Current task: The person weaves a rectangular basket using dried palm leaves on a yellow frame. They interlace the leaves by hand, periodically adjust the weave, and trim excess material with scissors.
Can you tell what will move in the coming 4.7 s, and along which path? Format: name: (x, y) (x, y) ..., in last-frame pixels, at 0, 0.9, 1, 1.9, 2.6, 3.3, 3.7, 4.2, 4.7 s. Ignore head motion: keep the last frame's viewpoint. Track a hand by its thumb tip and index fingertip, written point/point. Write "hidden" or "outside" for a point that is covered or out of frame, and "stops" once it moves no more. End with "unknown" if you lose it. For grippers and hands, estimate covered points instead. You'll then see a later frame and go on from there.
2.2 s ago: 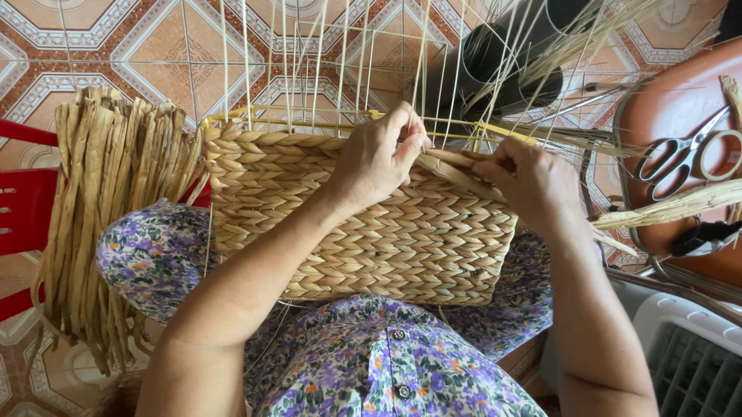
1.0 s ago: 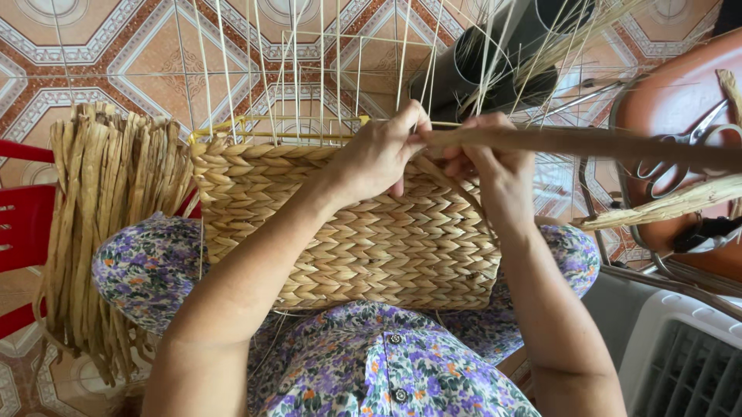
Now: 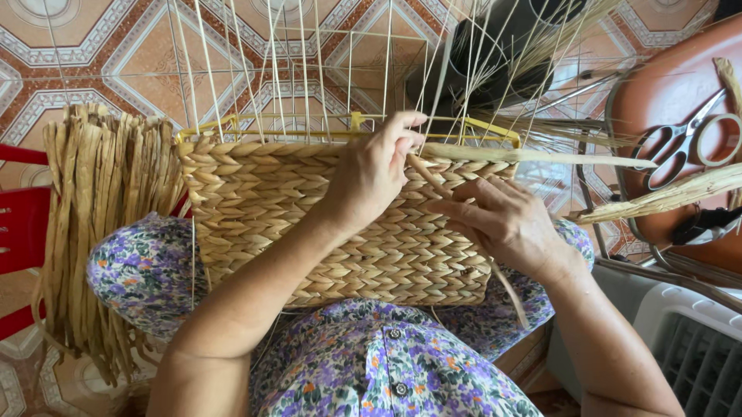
woven basket on yellow frame: (345, 222) (341, 227) (342, 228) (335, 232) stops
dried leaf strand: (527, 156) (515, 200) (513, 199) (557, 199) (570, 90) (562, 113) (556, 194) (576, 188) (578, 230)
short thin dried leaf strand: (478, 241) (470, 84) (468, 79) hidden hidden (479, 218) (486, 219) (486, 141) (487, 62)
left hand: (410, 138)/(414, 123) (447, 155)/(451, 150) (445, 142)/(447, 143) (443, 148)/(449, 148) (450, 153)/(460, 147) (456, 158)/(460, 153) (464, 140)/(465, 140) (463, 157)/(464, 151) (461, 132)/(460, 134)
right hand: (456, 227)/(443, 209) (489, 166)/(501, 151) (489, 171)/(509, 164) (478, 141)/(482, 149) (475, 147)/(474, 123) (497, 166)/(505, 139) (501, 174)/(512, 177) (501, 187)/(493, 177) (485, 151)/(485, 152)

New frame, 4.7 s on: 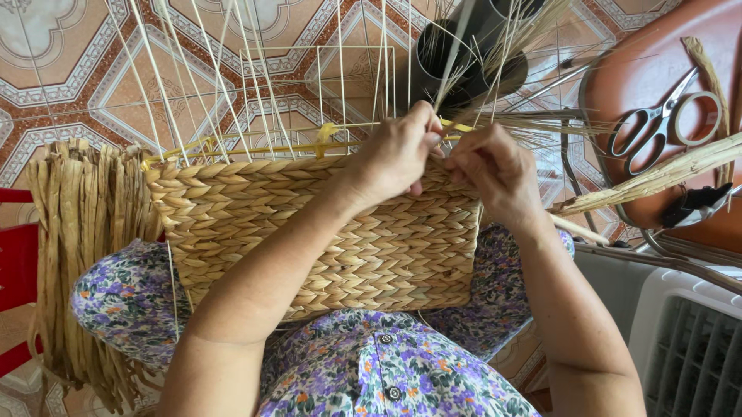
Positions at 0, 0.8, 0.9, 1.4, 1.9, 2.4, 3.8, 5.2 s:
woven basket on yellow frame: (315, 237) (333, 226) (338, 222) (370, 201) (376, 194) (376, 193) (317, 226) (317, 231)
dried leaf strand: (554, 220) (498, 179) (498, 179) (498, 179) (498, 179) (498, 179) (524, 193) (524, 163)
short thin dried leaf strand: (454, 58) (499, 146) (501, 140) (539, 120) (538, 122) (542, 123) (464, 148) hidden
long thick dried leaf strand: hidden hidden hidden hidden hidden (93, 219) (555, 135) (618, 164)
left hand: (436, 129)/(434, 131) (409, 138)/(422, 119) (325, 135)/(341, 123) (98, 216)/(96, 212) (114, 220)/(106, 219) (105, 208)/(95, 196) (440, 140)/(440, 130) (461, 145)/(459, 142)
right hand: (458, 147)/(458, 148) (497, 153)/(503, 146) (513, 144)/(511, 133) (592, 98)/(574, 116) (575, 105)/(566, 110) (578, 107)/(568, 111) (583, 151)/(594, 139) (497, 149)/(505, 149)

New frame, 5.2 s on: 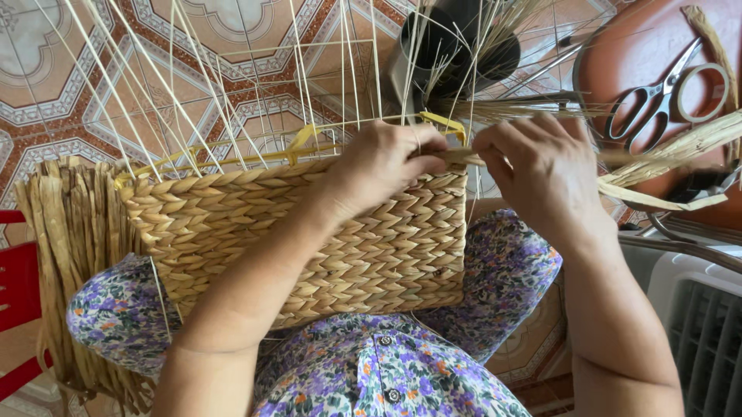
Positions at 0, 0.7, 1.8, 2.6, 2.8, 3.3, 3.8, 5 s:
dried leaf strand: (510, 160) (475, 170) (523, 148) (520, 164) (525, 164) (519, 160) (516, 156) (513, 179)
short thin dried leaf strand: hidden (408, 203) hidden (499, 187) (502, 188) (494, 217) (492, 228) hidden
long thick dried leaf strand: (603, 156) (596, 154) (487, 182) (599, 106) (609, 112) (659, 250) (618, 186) (487, 176)
left hand: (442, 146)/(441, 143) (429, 142)/(430, 140) (439, 144)/(435, 125) (458, 159)/(452, 151) (452, 163)/(452, 158) (444, 169)/(450, 157) (450, 170)/(451, 157) (448, 173)/(445, 162)
right hand: (479, 148)/(487, 148) (465, 120)/(462, 117) (472, 187)/(488, 170) (551, 102)/(557, 87) (573, 103)/(616, 80) (722, 232)/(651, 215) (578, 132)/(582, 136) (463, 152)/(464, 154)

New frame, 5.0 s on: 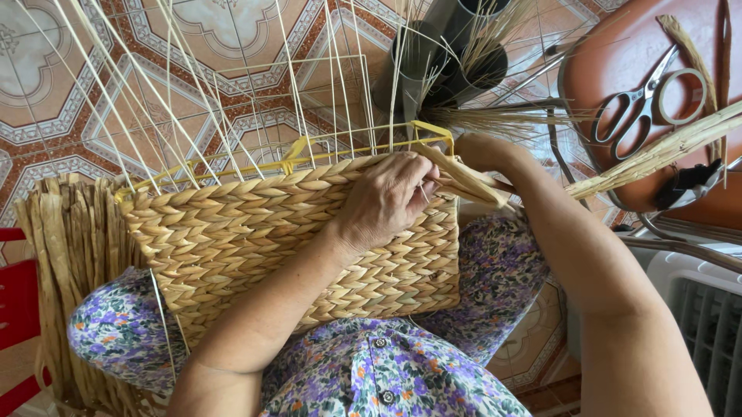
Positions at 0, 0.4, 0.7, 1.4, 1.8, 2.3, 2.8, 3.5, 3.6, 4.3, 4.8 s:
dried leaf strand: (499, 185) (492, 186) (489, 183) (493, 183) (492, 185) (493, 176) (475, 167) hidden hidden hidden hidden
long thick dried leaf strand: (475, 183) (444, 152) (446, 163) (470, 133) (485, 112) (527, 99) (518, 69) (545, 112) (555, 161) (536, 207) (565, 166)
left hand: (434, 182)/(431, 173) (419, 179)/(427, 167) (417, 185)/(421, 175) (437, 150)/(430, 140) (438, 152)/(430, 123) (437, 145)/(422, 138) (447, 126)/(438, 124) (431, 115)/(433, 127) (442, 128)/(441, 125) (413, 156)/(433, 133) (422, 163)/(429, 151)
right hand: (452, 161)/(454, 162) (465, 145)/(459, 136) (439, 149)/(439, 141) (470, 118)/(472, 117) (462, 121)/(463, 128) (488, 108)/(490, 114) (460, 139)/(469, 135) (454, 146)/(448, 142) (453, 147)/(448, 141) (457, 139)/(455, 129) (449, 151)/(442, 146)

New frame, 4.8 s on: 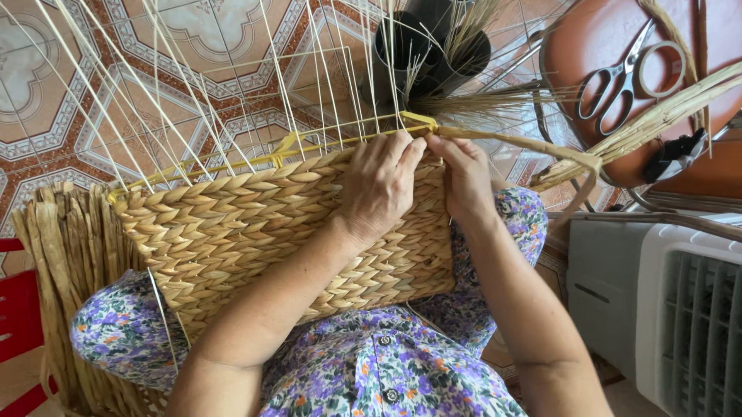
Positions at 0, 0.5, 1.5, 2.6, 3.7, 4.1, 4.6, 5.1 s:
long thick dried leaf strand: (551, 151) (538, 143) (529, 135) (533, 155) (522, 168) (521, 193) (538, 203) (500, 197)
left hand: (407, 154)/(414, 141) (405, 124)/(395, 130) (415, 130)/(408, 131) (422, 122)/(412, 121) (439, 97)/(438, 102) (435, 137)/(435, 115) (527, 123)/(522, 105) (413, 135)/(414, 127)
right hand: (436, 141)/(428, 137) (435, 141)/(429, 133) (435, 140)/(440, 121) (429, 135)/(436, 119) (432, 139)/(432, 127) (420, 142)/(428, 130) (430, 137)/(437, 124) (429, 139)/(428, 128)

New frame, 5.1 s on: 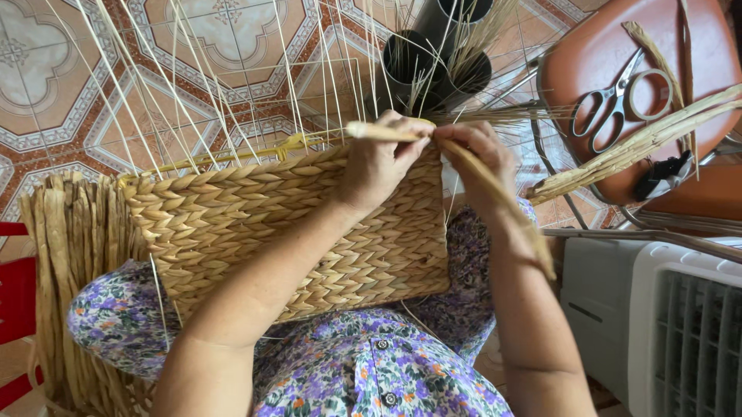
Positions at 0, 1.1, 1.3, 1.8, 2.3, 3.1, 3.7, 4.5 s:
dried leaf strand: (388, 133) (403, 196) (396, 192) (369, 233) (360, 195) (344, 122) hidden hidden
long thick dried leaf strand: (508, 206) (398, 277) (216, 119) (206, 165) (197, 178) (234, 263) (247, 239) (379, 57)
left hand: (426, 142)/(428, 133) (368, 140)/(371, 144) (357, 160)/(351, 164) (423, 174)/(402, 147) (394, 122)/(376, 118) (370, 148)/(364, 121) (386, 143)/(395, 126) (392, 135)/(392, 129)
right hand: (441, 146)/(441, 135) (425, 144)/(424, 135) (433, 129)/(432, 127) (430, 127)/(437, 121) (410, 140)/(412, 131) (411, 147)/(412, 137) (428, 121)/(433, 119) (404, 130)/(408, 120)

